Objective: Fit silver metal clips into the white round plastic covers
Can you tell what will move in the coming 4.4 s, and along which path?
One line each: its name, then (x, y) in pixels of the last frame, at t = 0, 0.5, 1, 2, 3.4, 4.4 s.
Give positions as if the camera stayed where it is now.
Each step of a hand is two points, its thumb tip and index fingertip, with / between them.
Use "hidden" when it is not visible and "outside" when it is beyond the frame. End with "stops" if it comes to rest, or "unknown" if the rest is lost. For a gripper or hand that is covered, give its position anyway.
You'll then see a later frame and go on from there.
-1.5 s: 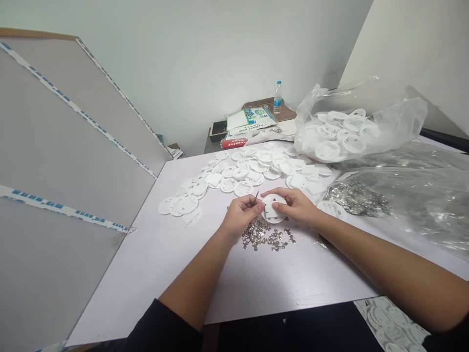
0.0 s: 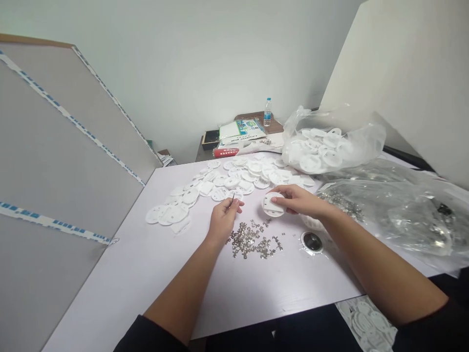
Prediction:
white round plastic cover: (284, 191) (284, 191) (279, 190) (267, 195) (266, 206) (267, 204)
thin dark metal tool: (232, 200) (236, 206) (233, 204) (255, 216) (242, 211) (243, 205)
left hand: (239, 199)/(243, 206) (243, 201)/(247, 209) (233, 208)/(235, 211) (252, 219)/(258, 220) (254, 206)/(252, 206) (256, 208)/(253, 210)
right hand: (269, 205)/(268, 203) (320, 136)/(320, 135) (274, 195)/(275, 186) (270, 188)/(266, 187) (263, 201)/(265, 200) (265, 203)/(266, 193)

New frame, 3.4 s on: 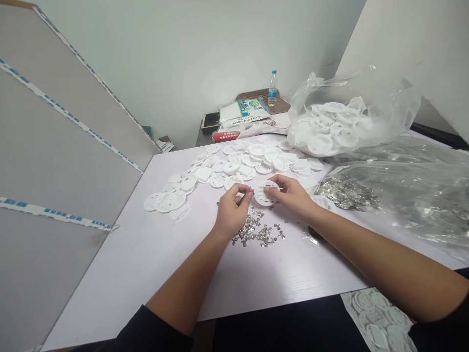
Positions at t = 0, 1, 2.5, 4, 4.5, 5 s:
thin dark metal tool: (240, 198) (241, 192) (246, 194) (252, 201) stops
left hand: (253, 193)/(251, 193) (255, 195)/(252, 197) (257, 194)/(249, 196) (245, 203)/(254, 202) (240, 205)/(250, 209) (242, 205)/(252, 207)
right hand: (262, 188)/(265, 187) (265, 189)/(267, 179) (257, 197)/(260, 195) (256, 212)/(255, 195) (257, 211)/(258, 199) (258, 210)/(260, 199)

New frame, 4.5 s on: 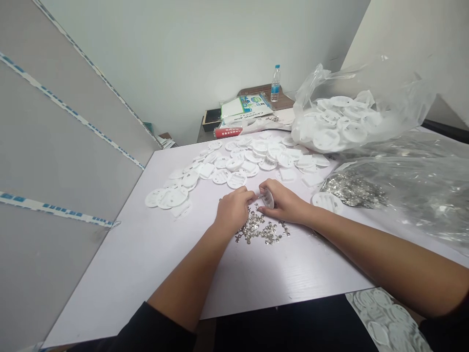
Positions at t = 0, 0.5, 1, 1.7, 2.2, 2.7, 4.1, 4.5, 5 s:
white round plastic cover: (267, 198) (268, 197) (268, 198) (274, 190) (263, 184) (261, 189) (275, 176) (266, 183) (263, 186)
thin dark metal tool: (255, 198) (256, 197) (256, 199) (253, 192) (240, 194) (238, 190) (264, 208) (237, 183) (239, 186)
left hand: (244, 202)/(253, 206) (246, 201)/(256, 204) (249, 202)/(257, 207) (255, 196)/(260, 188) (260, 192)/(256, 192) (261, 199)/(250, 201) (260, 210)/(263, 213) (252, 186)/(248, 186) (253, 189)/(251, 190)
right hand: (261, 208)/(262, 196) (262, 207)/(264, 196) (262, 208)/(265, 196) (259, 202)/(270, 183) (265, 184)/(264, 190) (262, 191)/(263, 199) (275, 173)/(277, 183) (268, 186)/(269, 191) (272, 189)/(262, 187)

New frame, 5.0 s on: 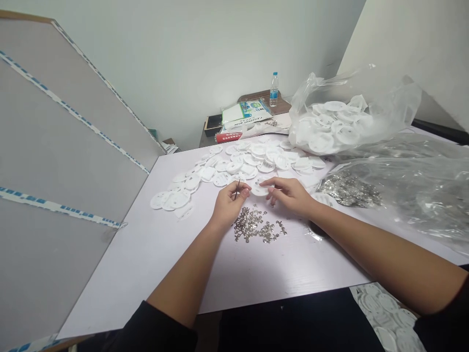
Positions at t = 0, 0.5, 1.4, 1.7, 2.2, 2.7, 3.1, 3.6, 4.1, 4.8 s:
white round plastic cover: (260, 187) (262, 193) (260, 196) (260, 194) (261, 198) (261, 199) (263, 197) (264, 196) (268, 199) (270, 201)
thin dark metal tool: (237, 188) (239, 189) (238, 199) (241, 197) (245, 199) (246, 201) (243, 200) (240, 193) stops
left hand: (251, 190)/(249, 191) (252, 193)/(249, 191) (249, 192)/(257, 187) (246, 194)/(248, 193) (248, 196)/(251, 193) (252, 199)/(251, 193) (252, 199)/(252, 201) (259, 199)/(249, 196) (261, 202)/(252, 200) (261, 207)/(252, 204)
right hand: (269, 189)/(259, 188) (265, 192)/(256, 185) (263, 195)/(253, 185) (264, 194)/(253, 185) (262, 197)/(253, 187) (262, 200)/(250, 191) (264, 192)/(255, 185) (267, 192)/(256, 184) (260, 217)/(257, 185) (263, 218)/(261, 188)

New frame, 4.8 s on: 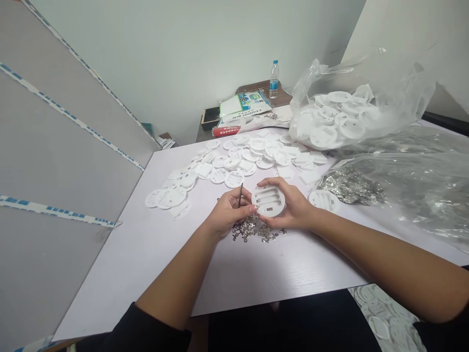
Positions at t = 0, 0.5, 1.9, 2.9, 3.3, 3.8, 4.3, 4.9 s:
white round plastic cover: (269, 200) (269, 205) (266, 198) (264, 199) (266, 193) (258, 193) (261, 199) (267, 192)
thin dark metal tool: (240, 194) (236, 196) (255, 203) (257, 203) (255, 199) (237, 193) (233, 198) (228, 190)
left hand: (259, 208)/(250, 204) (262, 211)/(249, 209) (248, 204)/(257, 203) (244, 210)/(253, 211) (250, 201)/(258, 198) (255, 192)/(251, 195) (255, 200)/(249, 205) (239, 182)/(245, 186)
right hand: (261, 218)/(259, 188) (257, 220)/(258, 192) (263, 208)/(259, 194) (260, 209)/(259, 196) (256, 207)/(262, 188) (261, 183)/(263, 199) (256, 194)/(271, 209) (262, 176)/(274, 192)

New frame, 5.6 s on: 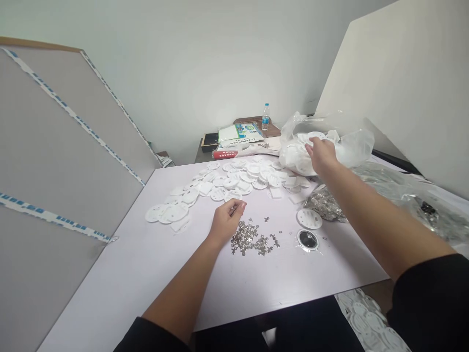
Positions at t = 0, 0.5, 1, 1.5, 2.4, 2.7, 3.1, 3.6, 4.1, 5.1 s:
white round plastic cover: hidden (277, 184) (260, 180) (261, 191) (265, 200) (260, 209) (260, 208) (262, 205) stops
thin dark metal tool: (234, 208) (236, 210) (251, 218) (249, 216) (245, 211) (246, 215) (248, 218) (246, 216) (240, 210) (239, 210)
left hand: (245, 203)/(245, 208) (241, 208)/(242, 213) (255, 219)/(259, 219) (266, 220)/(269, 223) (253, 211)/(255, 209) (253, 212)/(255, 212) (253, 212)/(255, 213) (256, 209)/(254, 209) (253, 205)/(250, 207) (248, 205)/(244, 211)
right hand: (309, 139)/(310, 137) (274, 184)/(275, 185) (266, 180)/(268, 183) (263, 189)/(267, 185) (262, 203)/(265, 187) (256, 207)/(257, 210) (252, 206)/(254, 211) (255, 202)/(258, 207) (255, 205)/(255, 210) (258, 201)/(254, 196)

